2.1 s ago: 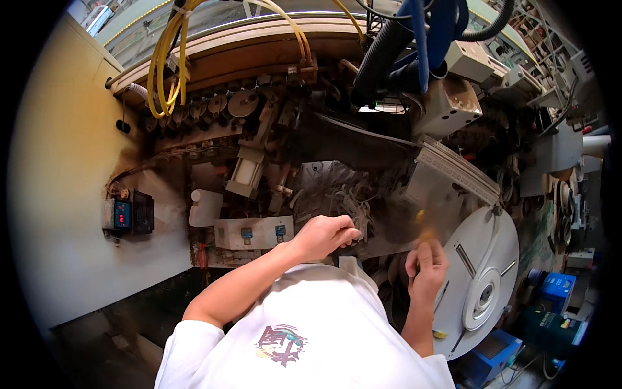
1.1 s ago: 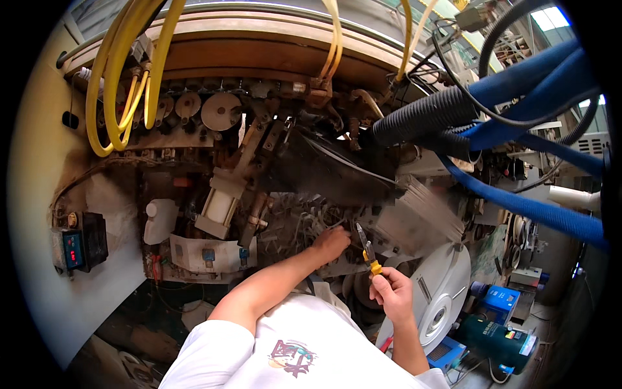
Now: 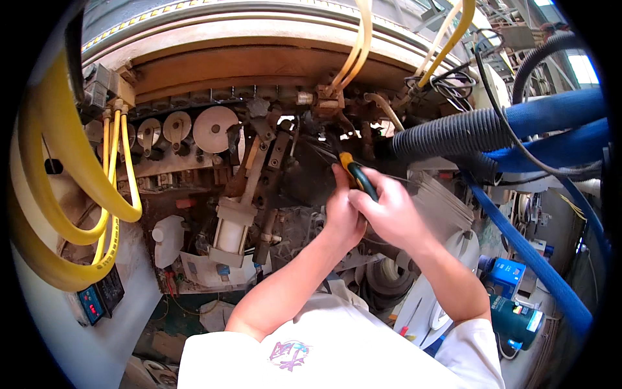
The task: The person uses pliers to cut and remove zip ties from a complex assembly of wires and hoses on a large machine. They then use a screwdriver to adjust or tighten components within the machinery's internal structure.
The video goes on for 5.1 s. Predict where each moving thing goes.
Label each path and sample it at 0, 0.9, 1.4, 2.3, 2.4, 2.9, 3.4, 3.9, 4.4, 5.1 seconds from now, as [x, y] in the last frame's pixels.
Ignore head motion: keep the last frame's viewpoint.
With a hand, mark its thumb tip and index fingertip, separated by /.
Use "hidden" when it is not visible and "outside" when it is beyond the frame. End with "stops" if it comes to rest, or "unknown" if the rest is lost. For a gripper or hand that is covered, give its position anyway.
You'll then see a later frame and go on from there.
yellow and green handled pliers: [346, 160] [332, 137] [329, 135] [342, 127] [345, 128] hidden hidden hidden [354, 198] [392, 304]
small white plastic scrap: hidden hidden hidden hidden hidden hidden hidden hidden [317, 155] [423, 271]
left hand: [335, 169]/[365, 174] [351, 140]/[363, 152] [347, 135]/[364, 152] [332, 119]/[359, 137] [333, 121]/[359, 136] [340, 155]/[352, 174] [224, 221]/[224, 217] [232, 224]/[231, 220] [253, 224]/[252, 220] [387, 324]/[385, 311]
right hand: [357, 190]/[355, 181] [328, 132]/[349, 129] [329, 131]/[346, 123] [337, 133]/[353, 129] [340, 135]/[357, 130] [334, 133]/[337, 141] [330, 144]/[347, 154] [334, 150]/[344, 152] [355, 231]/[361, 223] [389, 320]/[398, 301]

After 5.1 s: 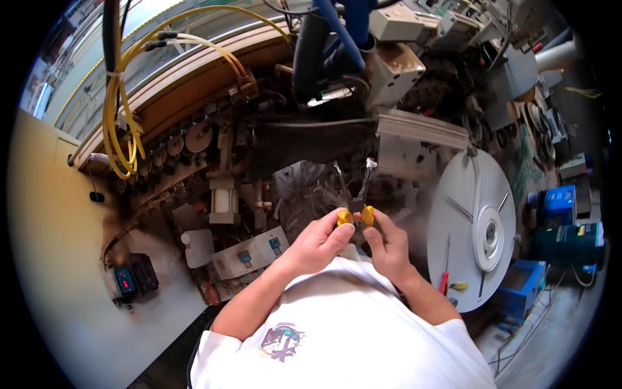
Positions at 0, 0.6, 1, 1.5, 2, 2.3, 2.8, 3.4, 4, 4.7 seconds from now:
yellow and green handled pliers: [356, 207] [360, 227] [367, 223] [372, 227] [395, 206] [390, 216] [300, 166] [252, 119] [244, 115] [249, 114]
small white plastic scrap: [371, 163] [337, 221] [335, 214] [332, 228] [344, 208] hidden hidden hidden hidden hidden
left hand: [351, 226]/[357, 221] [357, 239]/[365, 207] [356, 232]/[360, 199] [333, 221]/[332, 217] [346, 219]/[347, 197] [340, 212]/[342, 189] [293, 186]/[312, 199] [258, 124]/[258, 136] [232, 107]/[231, 108] [238, 109]/[236, 107]
right hand: [362, 227]/[366, 205] [371, 242]/[378, 220] [380, 241]/[385, 217] [392, 243]/[397, 220] [413, 224]/[417, 207] [401, 224]/[404, 211] [321, 171]/[316, 178] [268, 128]/[265, 135] [243, 120]/[242, 123] [249, 121]/[244, 124]

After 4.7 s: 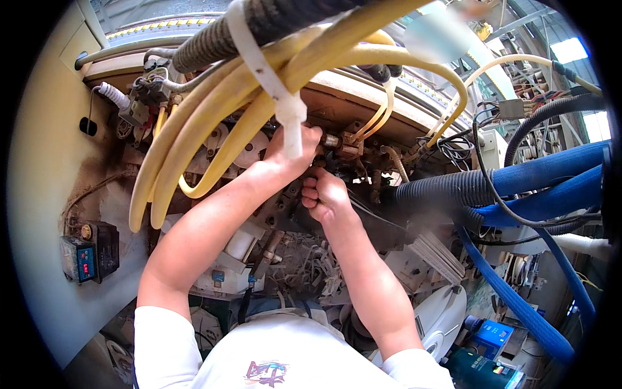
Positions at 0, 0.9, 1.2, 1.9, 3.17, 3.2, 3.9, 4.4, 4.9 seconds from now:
left hand: [310, 148]/[309, 142] [309, 169]/[310, 157] [308, 179]/[306, 160] [283, 239]/[285, 223] [315, 181]/[310, 165] [311, 169]/[306, 156] [315, 145]/[311, 141] [310, 143]/[308, 136] [310, 155]/[307, 149]
right hand: [312, 169]/[307, 170] [312, 160]/[308, 167] [320, 148]/[308, 158] [310, 163]/[319, 173] [312, 178]/[303, 181] [312, 177]/[305, 181] [302, 168]/[298, 164] [303, 167]/[302, 163] [302, 161]/[300, 157]

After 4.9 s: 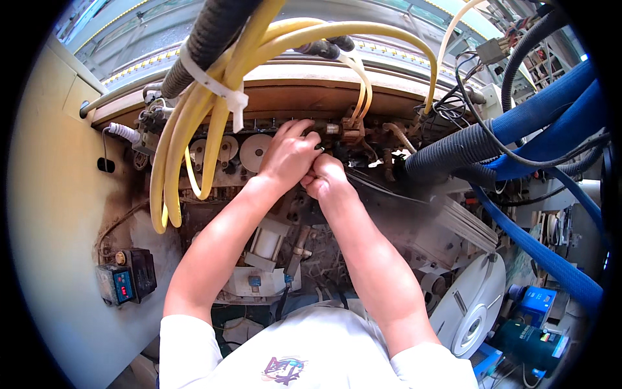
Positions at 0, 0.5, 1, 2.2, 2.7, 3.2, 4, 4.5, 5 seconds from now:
yellow and green handled pliers: [322, 153] [325, 153] hidden hidden hidden hidden [317, 163] [359, 271] [393, 310]
small white plastic scrap: hidden hidden hidden hidden hidden hidden hidden [361, 217] [386, 274]
left hand: [316, 148]/[313, 143] [312, 138]/[309, 128] [314, 142]/[311, 131] [307, 145]/[312, 133] [299, 145]/[308, 136] [297, 159]/[302, 149] [292, 192]/[294, 183] [355, 297]/[360, 290] [388, 328]/[399, 307]
right hand: [312, 156]/[309, 152] [312, 161]/[310, 159] [312, 162]/[312, 157] [315, 137]/[306, 142] [312, 123]/[300, 134] [307, 136]/[304, 147] [309, 171]/[308, 185] [350, 308]/[356, 293] [395, 334]/[407, 324]

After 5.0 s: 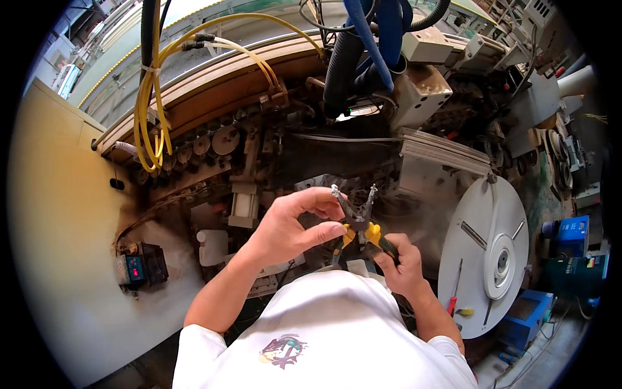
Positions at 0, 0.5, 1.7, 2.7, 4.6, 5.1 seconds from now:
yellow and green handled pliers: [360, 228] [383, 252] [400, 229] [292, 171] [321, 243] [314, 246]
red-handled screwdriver: [454, 296] [454, 296] [454, 296] hidden [413, 283] [422, 285]
small white plastic scrap: [335, 190] [356, 227] hidden hidden hidden hidden
left hand: [340, 230]/[342, 205] [357, 241]/[362, 224] [370, 211]/[372, 199] [295, 198]/[295, 183] [318, 247]/[317, 253] [308, 247]/[306, 250]
right hand: [372, 255]/[383, 243] [391, 270]/[405, 255] [421, 245]/[419, 246] [312, 190]/[319, 193] [440, 274]/[442, 282] [446, 275]/[448, 269]

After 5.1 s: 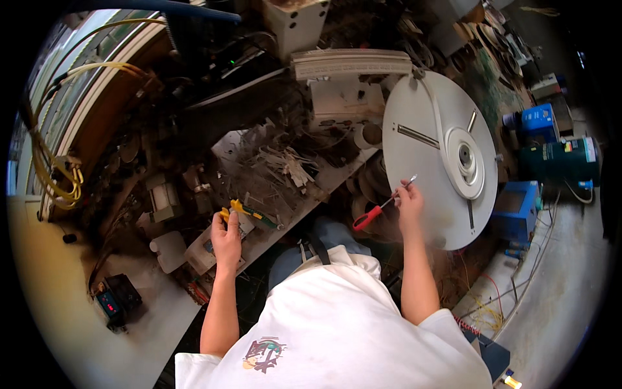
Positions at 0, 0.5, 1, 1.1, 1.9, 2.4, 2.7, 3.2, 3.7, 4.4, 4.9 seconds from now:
yellow and green handled pliers: [236, 208] [209, 171] [208, 149] [213, 154] [214, 254] [209, 248] stops
red-handled screwdriver: [381, 206] [329, 236] [313, 210] [318, 198] [323, 167] [292, 155] [293, 170] [285, 138] [275, 166] [288, 180] [291, 182]
small grey metal piece: hidden [427, 258] hidden hidden hidden hidden hidden hidden [277, 154] [285, 157] [297, 174]
left hand: [232, 212]/[234, 216] [208, 172]/[203, 178] [210, 151]/[208, 158] [216, 156]/[214, 165] [214, 256]/[216, 264] [291, 156]/[297, 155] [298, 149]/[297, 142] [288, 144]/[288, 136] [274, 161]/[275, 160] [288, 174]/[280, 169] [293, 179]/[285, 175]
right hand: [400, 188]/[401, 181] [333, 212]/[327, 213] [306, 206]/[302, 208] [309, 186]/[304, 188] [315, 165]/[314, 171] [299, 165]/[293, 156] [423, 198]/[422, 191] [419, 183]/[418, 181] [281, 149]/[293, 158] [289, 146]/[303, 156] [293, 154]/[310, 165]

